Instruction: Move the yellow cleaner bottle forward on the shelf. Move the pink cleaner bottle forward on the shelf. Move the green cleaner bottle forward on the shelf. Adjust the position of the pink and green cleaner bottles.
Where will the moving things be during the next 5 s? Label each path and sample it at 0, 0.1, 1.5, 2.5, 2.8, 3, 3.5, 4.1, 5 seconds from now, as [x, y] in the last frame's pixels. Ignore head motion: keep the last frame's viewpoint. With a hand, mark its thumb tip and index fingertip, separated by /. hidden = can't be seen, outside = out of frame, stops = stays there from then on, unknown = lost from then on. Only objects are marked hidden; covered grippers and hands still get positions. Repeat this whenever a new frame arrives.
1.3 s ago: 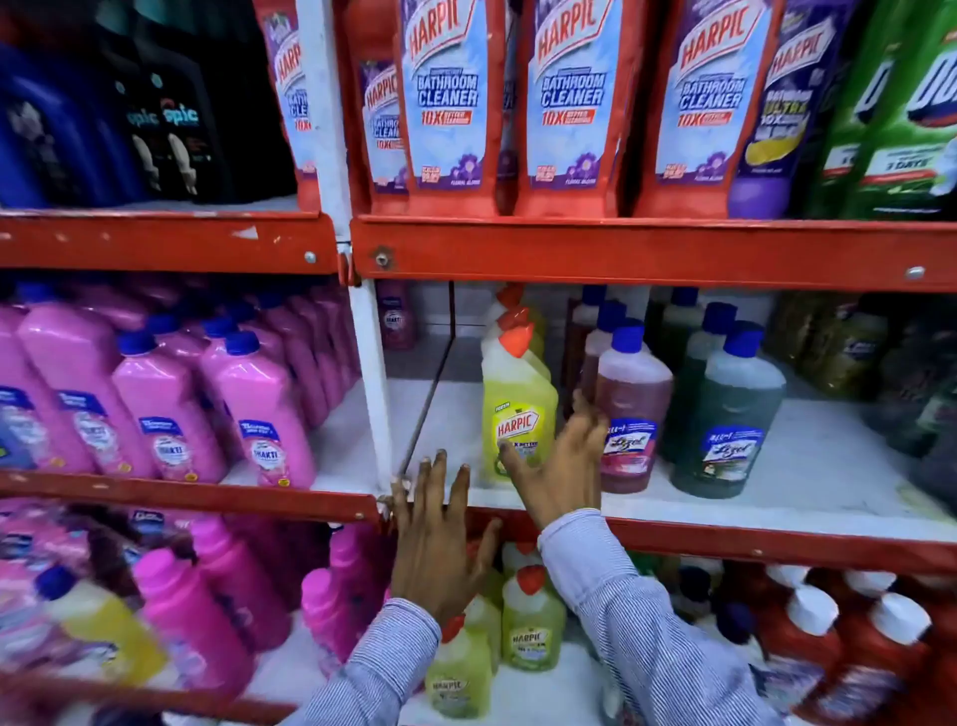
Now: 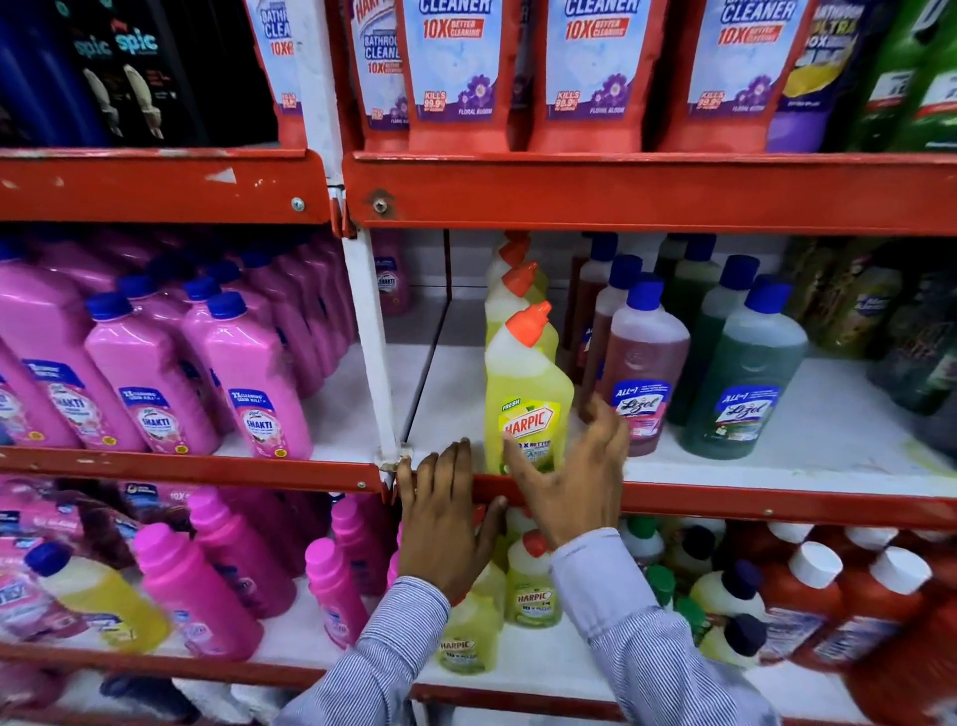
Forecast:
pink Lizol cleaner bottle: [640, 371] [640, 371] [640, 371] [640, 371] [640, 371] [640, 371] [640, 371] [640, 371] [672, 393]
green Lizol cleaner bottle: [745, 374] [745, 374] [745, 374] [762, 396] [769, 398] stops
left hand: [497, 496]/[462, 446] [497, 493]/[463, 444] [498, 494]/[466, 454] [497, 497]/[464, 461] [497, 497]/[465, 459] [499, 499]/[467, 457] [523, 463]/[502, 430] [518, 461]/[497, 425] [648, 459]/[605, 440]
right hand: [511, 433]/[590, 403] [580, 418]/[648, 403] [702, 438]/[748, 426] [708, 445]/[793, 434] [723, 444]/[832, 429] [721, 441]/[765, 417] [551, 470]/[558, 421] [560, 474]/[559, 430] [665, 475]/[671, 432]

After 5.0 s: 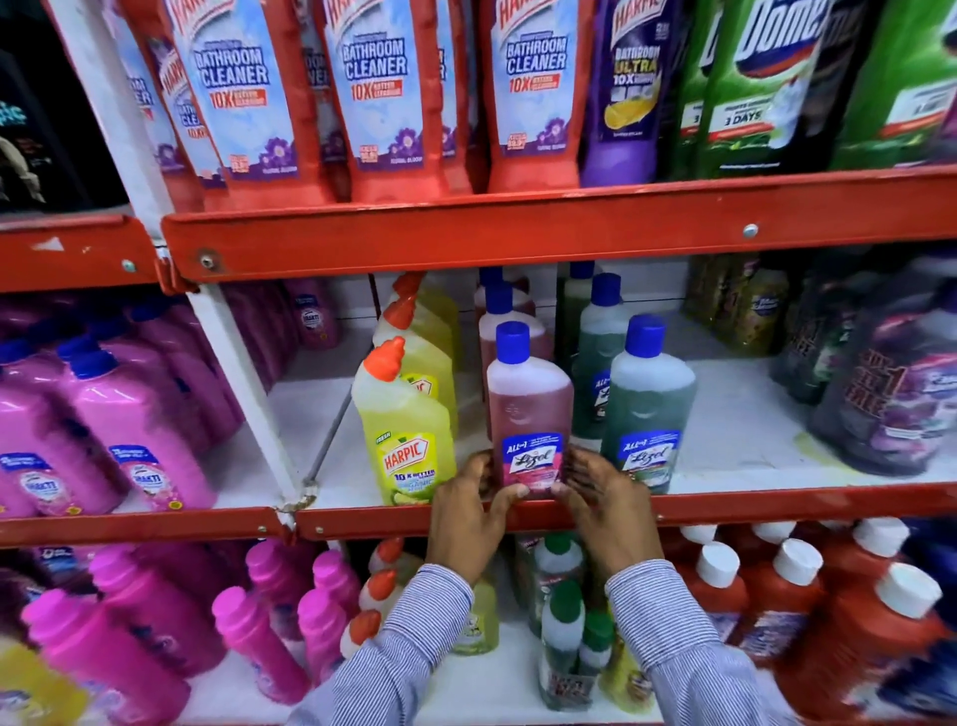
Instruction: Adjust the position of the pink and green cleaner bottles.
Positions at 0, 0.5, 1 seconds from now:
pink Lizol cleaner bottle: [529, 413] [579, 409] [579, 409]
left hand: [528, 477]/[500, 461] [631, 493]/[613, 476] [628, 477]/[604, 454]
right hand: [555, 491]/[561, 447] [701, 485]/[718, 450] [664, 489]/[664, 443]

